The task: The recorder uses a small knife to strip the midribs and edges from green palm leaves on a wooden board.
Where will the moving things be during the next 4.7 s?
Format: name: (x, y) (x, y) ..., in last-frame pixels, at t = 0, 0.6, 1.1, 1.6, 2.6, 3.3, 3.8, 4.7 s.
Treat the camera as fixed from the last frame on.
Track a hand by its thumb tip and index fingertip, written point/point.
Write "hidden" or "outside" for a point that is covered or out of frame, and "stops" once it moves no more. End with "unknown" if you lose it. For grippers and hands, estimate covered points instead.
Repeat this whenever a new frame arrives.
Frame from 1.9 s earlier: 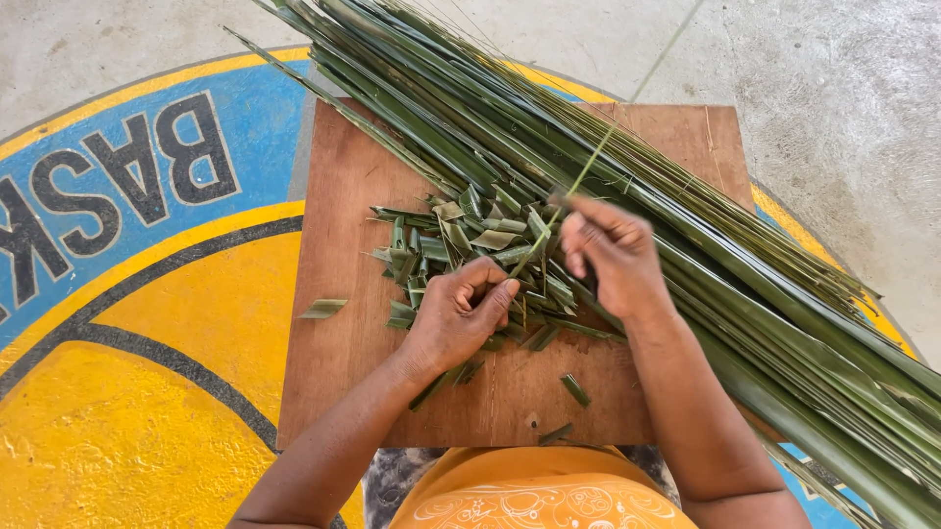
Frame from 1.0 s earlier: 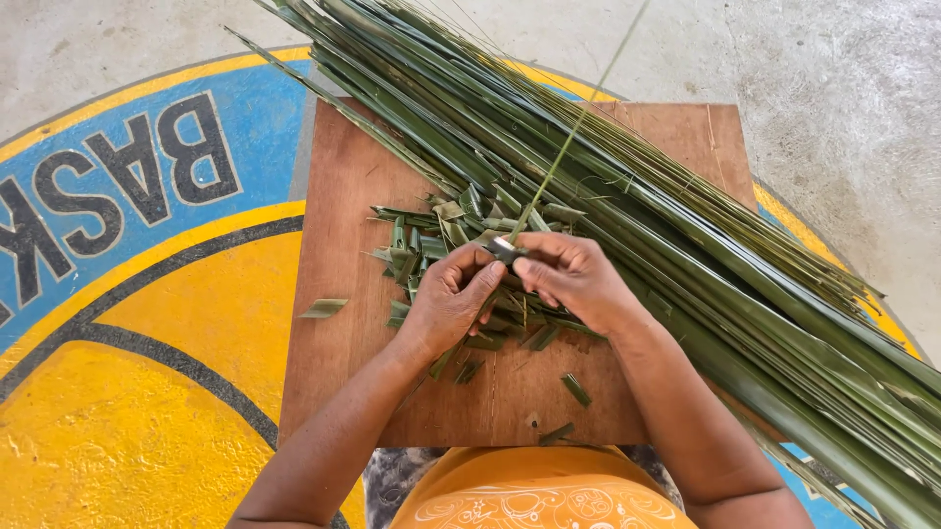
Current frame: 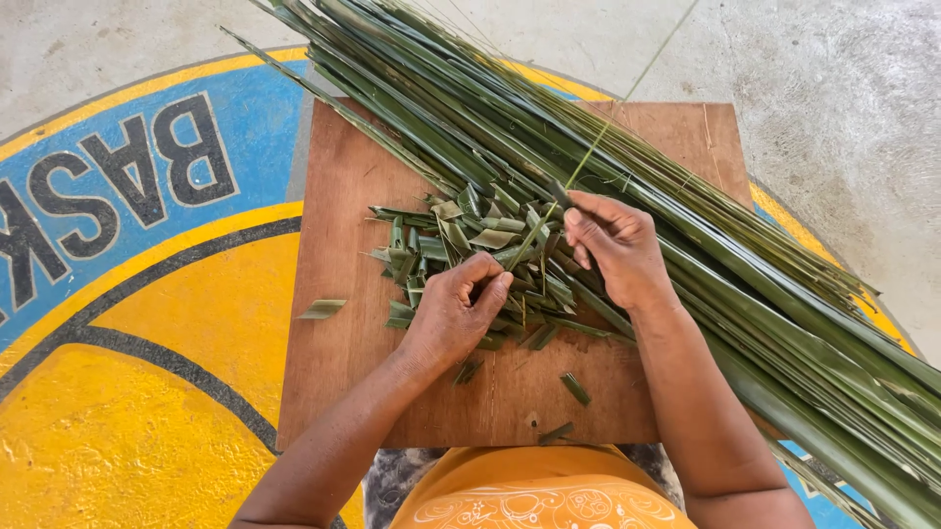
small dark knife: (570, 215) (501, 246) (516, 242) (558, 209) (505, 255) (563, 205) (507, 246) (521, 253)
thin, partly stripped palm leaf midrib: (576, 175) (555, 175) (553, 175) (574, 172) (548, 174) (580, 171) (560, 175) (569, 174)
left hand: (507, 280)/(497, 283) (479, 281)/(483, 248) (495, 280)/(495, 251) (503, 281)/(501, 259) (501, 276)/(492, 262) (510, 288)/(507, 268) (494, 283)/(492, 252) (501, 266)/(513, 276)
right hand: (573, 217)/(564, 195) (508, 260)/(492, 227) (518, 256)/(508, 217) (560, 228)/(553, 191) (512, 269)/(495, 232) (566, 224)/(555, 197) (519, 260)/(502, 234) (534, 265)/(514, 245)

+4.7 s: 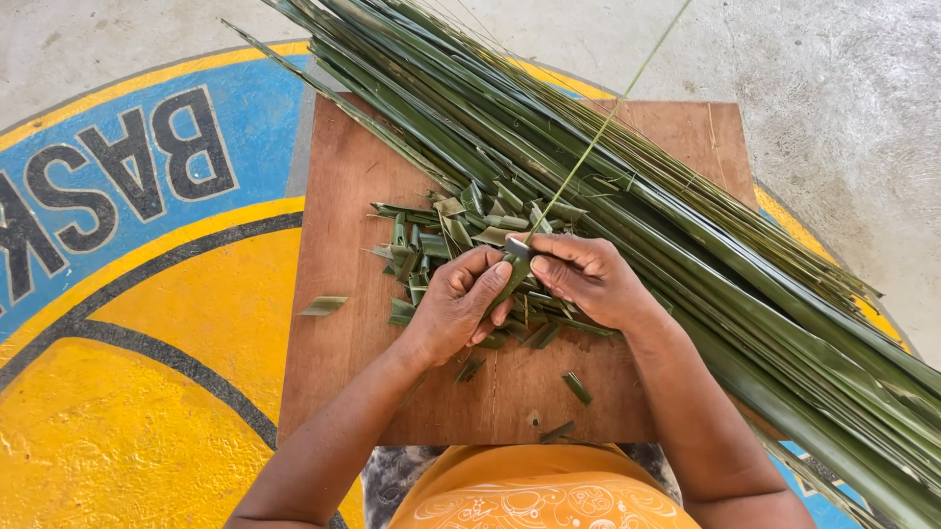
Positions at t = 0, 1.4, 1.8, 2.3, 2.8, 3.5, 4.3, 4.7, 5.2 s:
small dark knife: (525, 253) (581, 200) (539, 239) (626, 213) (576, 250) (609, 222) (515, 251) (527, 252) (552, 246)
thin, partly stripped palm leaf midrib: (573, 173) (600, 176) (571, 173) (568, 176) (397, 232) (425, 275) (471, 317) (470, 347) (457, 371)
left hand: (504, 266)/(516, 276) (516, 285)/(510, 272) (506, 265)/(508, 279) (502, 264)/(510, 279) (463, 238)/(459, 231) (428, 267)/(427, 247) (478, 285)/(491, 286) (474, 338)/(484, 337) (457, 372)/(469, 367)
right hand: (538, 265)/(517, 245) (580, 214)/(568, 191) (542, 252)/(523, 236) (630, 187)/(620, 160) (549, 259)/(526, 228) (579, 214)/(566, 212) (517, 264)/(524, 216) (526, 253)/(556, 174) (544, 233)/(538, 195)

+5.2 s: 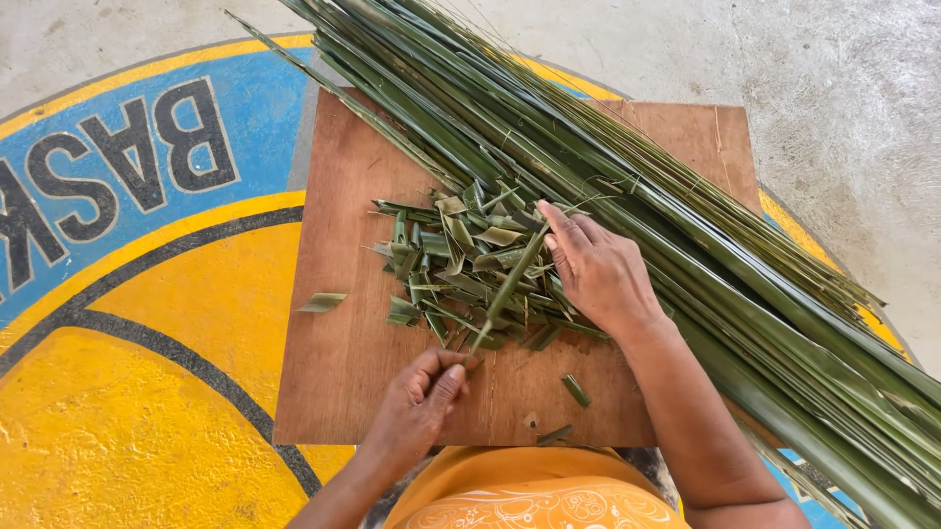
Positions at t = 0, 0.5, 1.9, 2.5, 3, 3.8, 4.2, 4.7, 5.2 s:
small dark knife: (558, 251) (581, 245) hidden (565, 278) (505, 320) (525, 275) (533, 282) (506, 302) (523, 269)
thin, partly stripped palm leaf midrib: (459, 375) (429, 347) (460, 387) (421, 340) (461, 325) (462, 354) (467, 357) (455, 349) (466, 364)
left hand: (459, 375)/(471, 370) (435, 346)/(440, 352) (465, 394)/(457, 400) (423, 342)/(429, 342) (468, 320)/(470, 322) (468, 354)/(470, 358) (474, 356)/(472, 354) (462, 345)/(466, 349) (474, 367)/(471, 369)
right hand: (549, 238)/(545, 200) (580, 213)/(544, 209) (536, 246)/(527, 204) (553, 250)/(510, 248) (493, 310)/(462, 289) (531, 282)/(499, 254) (526, 269)/(500, 262) (508, 297)/(472, 268) (527, 262)/(498, 252)

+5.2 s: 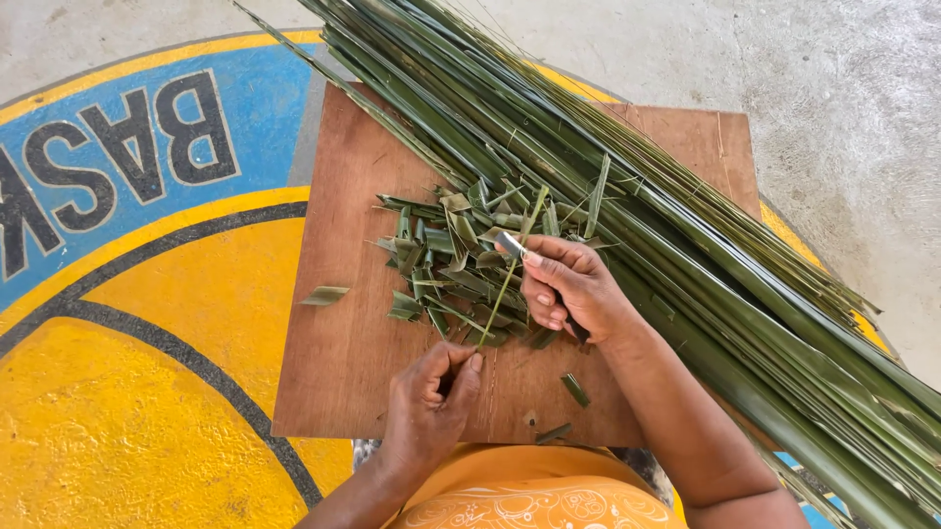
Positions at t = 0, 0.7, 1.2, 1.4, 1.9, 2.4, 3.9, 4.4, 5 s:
small dark knife: (529, 266) (507, 253) (501, 255) (533, 227) (497, 290) (517, 249) (531, 286) (527, 304) (537, 323)
thin, partly stripped palm leaf midrib: (470, 360) (453, 382) (455, 389) (464, 420) (450, 396) (453, 410) (433, 364) (431, 368) (423, 413)
left hand: (478, 363)/(476, 365) (492, 284)/(499, 302) (485, 288)/(495, 308) (507, 316)/(513, 336) (473, 293)/(483, 310) (485, 313)/(490, 334) (478, 255)/(474, 279) (495, 272)/(489, 286) (546, 336)/(551, 309)
right hand: (534, 259)/(505, 249) (520, 273)/(498, 230) (511, 269)/(500, 234) (542, 246)/(534, 216) (503, 300)/(491, 234) (527, 267)/(505, 244) (556, 307)/(545, 268) (547, 322)/(543, 320) (542, 310)/(522, 278)

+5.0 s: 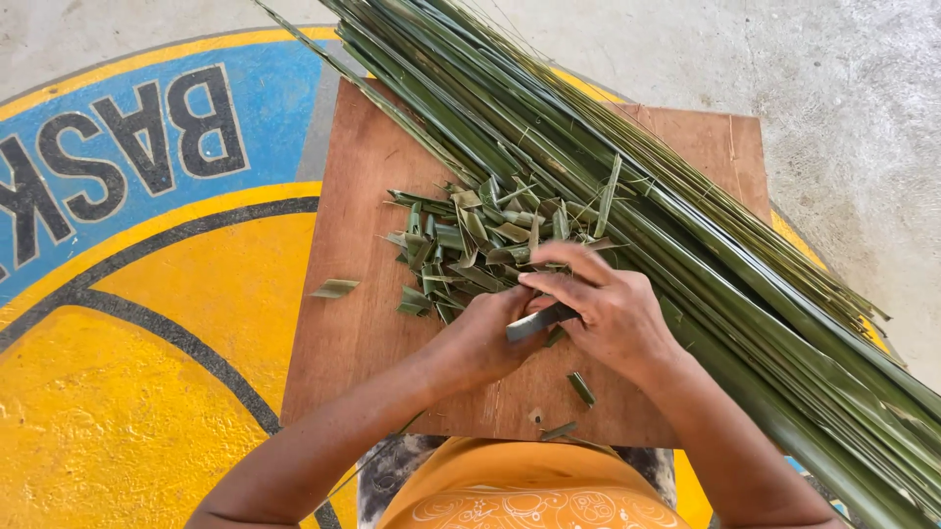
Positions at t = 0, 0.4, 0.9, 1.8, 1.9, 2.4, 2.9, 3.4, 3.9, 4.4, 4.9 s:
small dark knife: (541, 319) (747, 245) (817, 273) (910, 311) (912, 312) (810, 263) (734, 321) (634, 347) (680, 348) (683, 310) (638, 312)
thin, partly stripped palm leaf midrib: (426, 404) (448, 243) (842, 136) hidden hidden hidden hidden hidden hidden hidden hidden
long green palm leaf: hidden (607, 308) (607, 308) (607, 308) (607, 308) (607, 308) (607, 308) (609, 309) (611, 276) (627, 237) (609, 250)
pile of palm leaf scraps: (485, 254) (485, 254) (485, 254) (485, 254) (485, 254) (485, 254) (478, 224) (462, 233) (442, 238) stops
left hand: (550, 332)/(555, 305) (397, 266)/(406, 246) (301, 222)/(298, 223) (393, 266)/(380, 267) (399, 271)/(386, 270) (581, 449)/(629, 439) (502, 323)/(519, 301) (579, 257)/(584, 213) (518, 266)/(508, 214) (540, 278)/(536, 245) (570, 294)/(573, 275)
right hand: (547, 306)/(528, 274) (760, 251)/(739, 238) outside (875, 301)/(868, 309) (877, 303)/(868, 305) (811, 271)/(800, 242) (715, 305)/(702, 282) (642, 357)/(646, 327) (670, 351)/(697, 330) (680, 310)/(688, 277) (641, 303)/(651, 288)

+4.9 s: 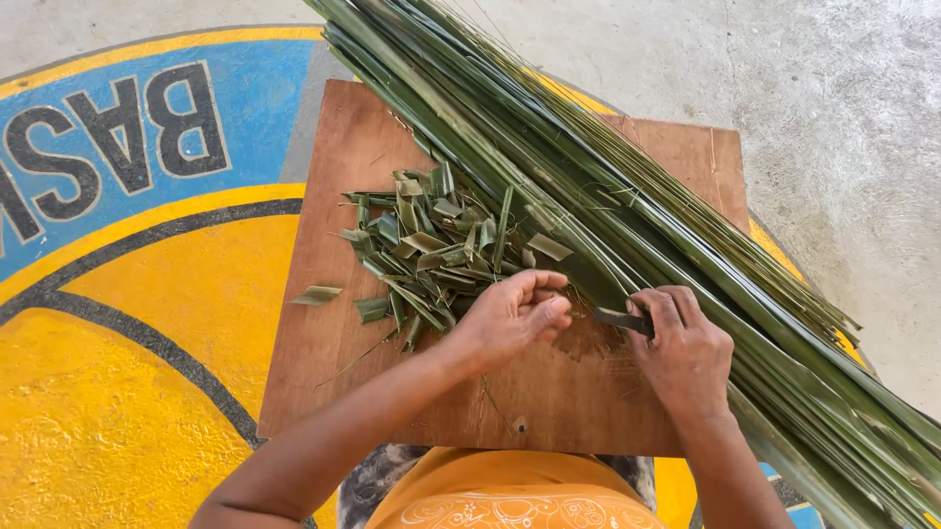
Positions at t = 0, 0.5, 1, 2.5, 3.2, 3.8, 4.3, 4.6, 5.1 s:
small dark knife: (628, 322) (624, 344) (652, 327) (698, 277) (543, 430) (490, 368) (454, 276) (548, 230) (475, 293)
long green palm leaf: (600, 260) (576, 270) (571, 268) (611, 260) (313, 204) (397, 264) (390, 271) (493, 266) (461, 274)
pile of palm leaf scraps: (438, 248) (438, 248) (438, 248) (438, 248) (438, 248) (438, 248) (412, 249) stops
left hand: (562, 304)/(564, 284) (578, 277)/(575, 253) (577, 291)/(585, 267) (531, 78)/(528, 89) (320, 165)/(339, 181) (356, 368)/(370, 368) (351, 381)/(361, 377) (377, 457)/(383, 441) (469, 241)/(461, 206)
right hand: (631, 313)/(641, 299) (615, 329)/(625, 299) (618, 336)/(613, 322) (658, 279)/(632, 271) (519, 430)/(507, 425) (481, 393)/(466, 410) (426, 280)/(416, 291) (525, 222)/(492, 210) (435, 327)/(426, 329)

